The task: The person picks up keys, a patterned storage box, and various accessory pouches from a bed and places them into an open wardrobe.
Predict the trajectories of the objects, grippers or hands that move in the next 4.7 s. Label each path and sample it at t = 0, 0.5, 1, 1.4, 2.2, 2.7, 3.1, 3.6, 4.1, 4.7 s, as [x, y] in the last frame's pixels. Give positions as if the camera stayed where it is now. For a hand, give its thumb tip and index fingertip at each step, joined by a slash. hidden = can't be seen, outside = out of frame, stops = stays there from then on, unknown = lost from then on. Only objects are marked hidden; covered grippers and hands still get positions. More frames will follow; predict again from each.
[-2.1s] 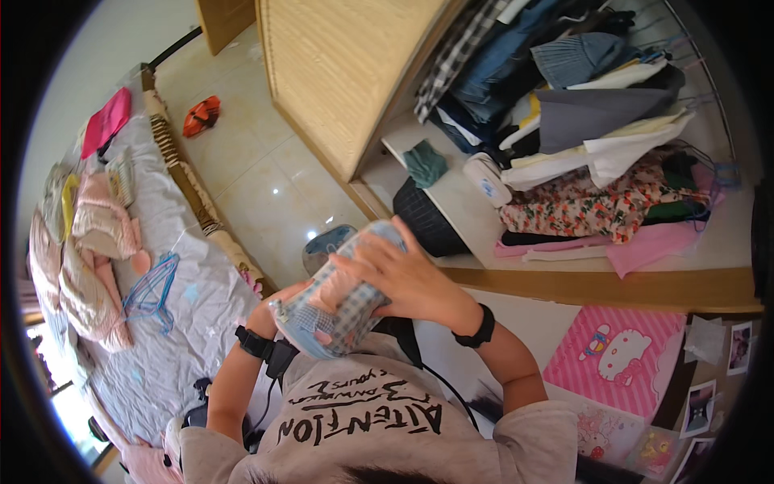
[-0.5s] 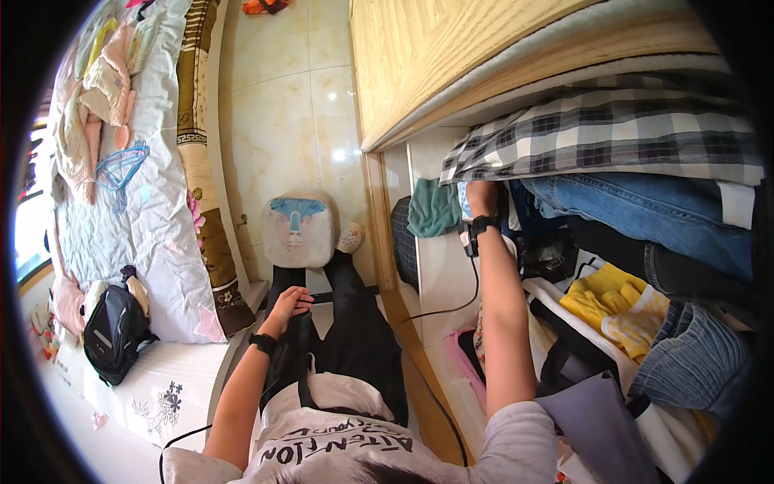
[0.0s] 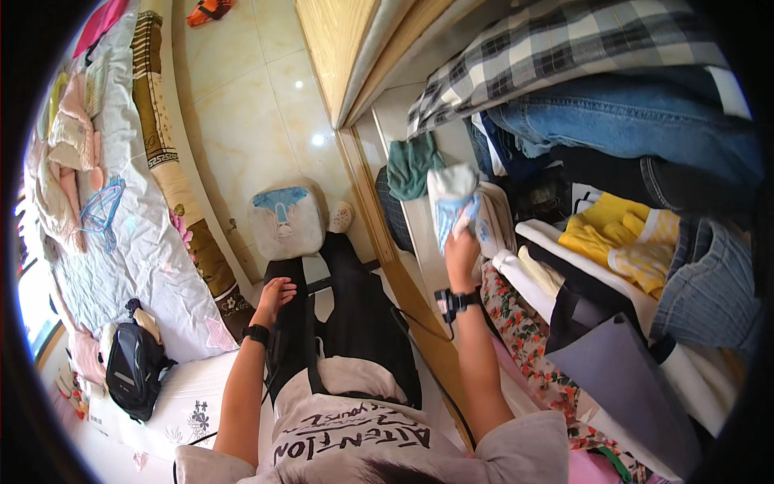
blue gingham pouch: [453, 206] [469, 236] stops
left hand: [280, 276]/[288, 278] [272, 280]/[278, 281] [269, 288]/[276, 289] [262, 287]/[270, 296] [272, 272]/[308, 278] [222, 266]/[238, 264] [174, 272]/[231, 260] [153, 236]/[182, 243] [160, 68]/[165, 68] outside
right hand: [451, 230]/[457, 214] [474, 244]/[491, 229] [446, 251]/[467, 235] [402, 236]/[406, 233] [246, 188]/[237, 183] [253, 160]/[253, 152] [232, 166]/[238, 160] [214, 139]/[223, 133] [210, 70]/[216, 68] [209, 35]/[215, 36]

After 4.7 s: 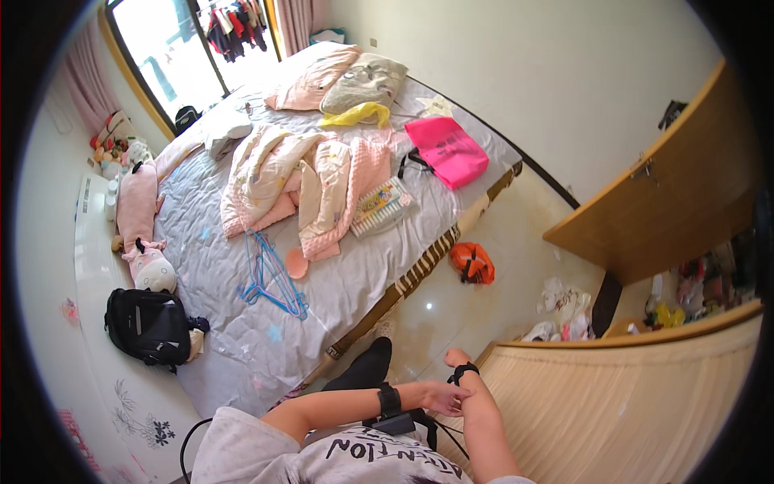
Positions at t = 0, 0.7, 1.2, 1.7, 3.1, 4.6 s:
clear marker case with cartoon label: [382, 207] [382, 207] [382, 207] [382, 207] [375, 265] outside
left hand: [472, 390]/[468, 399] [487, 102]/[500, 97] [495, 75]/[484, 72] [397, 350]/[400, 348] [439, 392]/[442, 385] [403, 433]/[409, 429]
right hand: [444, 354]/[445, 353] [483, 280]/[483, 281] [437, 229]/[437, 232] [419, 233]/[421, 235] [394, 260]/[396, 258] [375, 443]/[372, 454]

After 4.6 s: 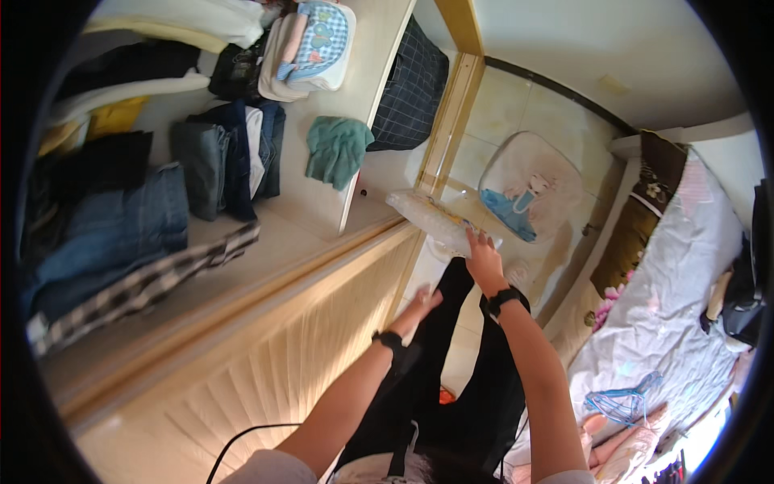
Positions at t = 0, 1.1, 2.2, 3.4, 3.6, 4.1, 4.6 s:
clear marker case with cartoon label: [438, 223] [376, 185] [380, 202] [371, 187] [386, 183] [407, 161] [413, 152]
left hand: [436, 296]/[430, 284] [457, 326]/[455, 322] [440, 345]/[439, 314] [375, 202]/[372, 212] [381, 197]/[374, 206] [394, 185]/[397, 185] [408, 201]/[399, 196]
right hand: [469, 254]/[465, 227] [410, 208]/[415, 193] [514, 380]/[501, 388] [508, 375]/[502, 374] [511, 374]/[505, 373] [515, 369]/[510, 368] [525, 372]/[519, 370]

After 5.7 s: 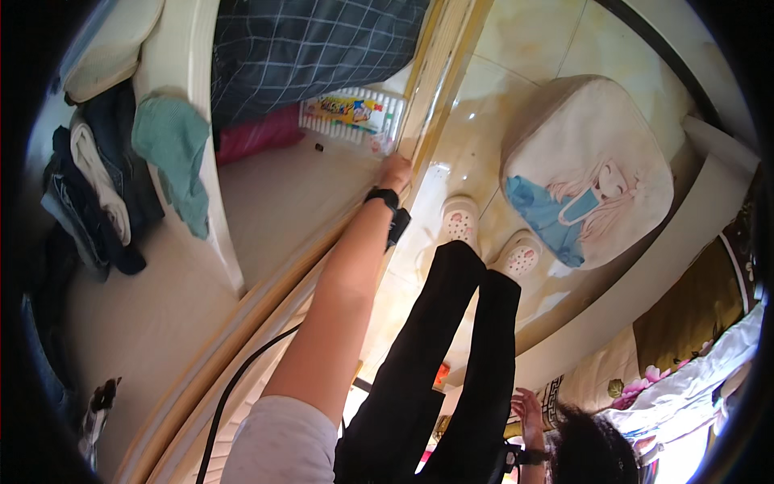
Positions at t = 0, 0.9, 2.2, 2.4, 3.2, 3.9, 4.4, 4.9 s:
clear marker case with cartoon label: [352, 119] [352, 119] [381, 118] [390, 120] [379, 117] [351, 136] hidden hidden
left hand: [406, 166]/[403, 165] [391, 159]/[376, 139] [352, 140]/[355, 122] [378, 141]/[356, 108] [356, 118]/[372, 134] [368, 131]/[376, 132] [487, 352]/[489, 333] outside/[411, 450]
right hand: [526, 392]/[517, 389] [517, 404]/[513, 398] [502, 422]/[496, 418] [502, 411]/[494, 407] [510, 408]/[503, 404] [535, 403]/[530, 399] [587, 401]/[580, 372] outside/[600, 444]

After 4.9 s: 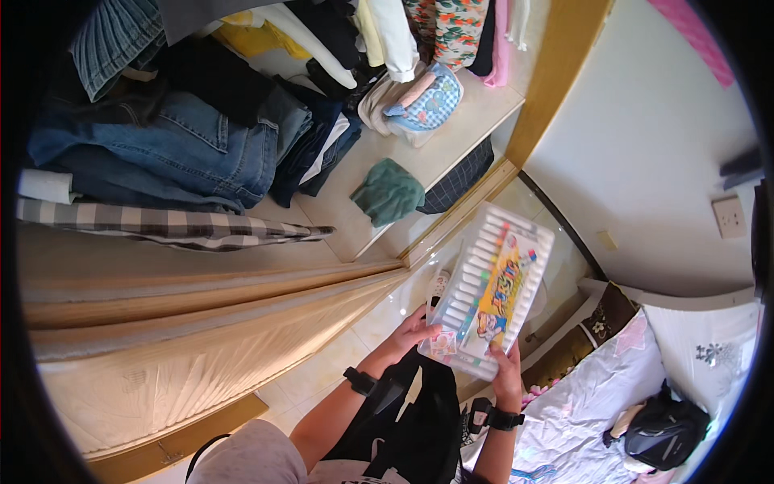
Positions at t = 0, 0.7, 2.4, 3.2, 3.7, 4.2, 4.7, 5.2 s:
clear marker case with cartoon label: [492, 288] [490, 158] [494, 129] [489, 106] [485, 99] [478, 93] [466, 89] [468, 82]
left hand: [439, 325]/[443, 309] [422, 121]/[400, 102] [427, 38]/[422, 45] [411, 70]/[421, 54] [399, 57]/[404, 45] [423, 92]/[417, 95] [413, 106]/[412, 98] [398, 93]/[408, 81]
right hand: [499, 346]/[502, 322] [491, 195]/[502, 184] [505, 169]/[511, 168] [520, 136]/[523, 137] [519, 126]/[522, 128] [511, 106]/[513, 108] [484, 102]/[507, 104] [475, 127]/[498, 101]

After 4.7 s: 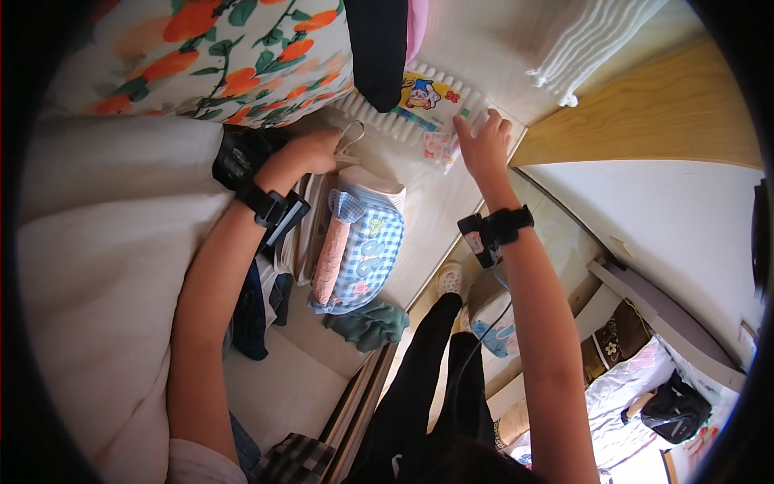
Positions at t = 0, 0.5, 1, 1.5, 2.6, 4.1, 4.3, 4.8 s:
left hand: [345, 161]/[338, 138] [312, 167]/[319, 136] [375, 263]/[385, 236] [385, 272]/[403, 250] [457, 349]/[452, 347] [501, 390]/[501, 398] [514, 483]/[512, 480] outside
right hand: [455, 121]/[492, 111] [453, 195]/[487, 144] [519, 384]/[542, 360] [528, 415]/[530, 408] [522, 449]/[517, 447] outside outside outside

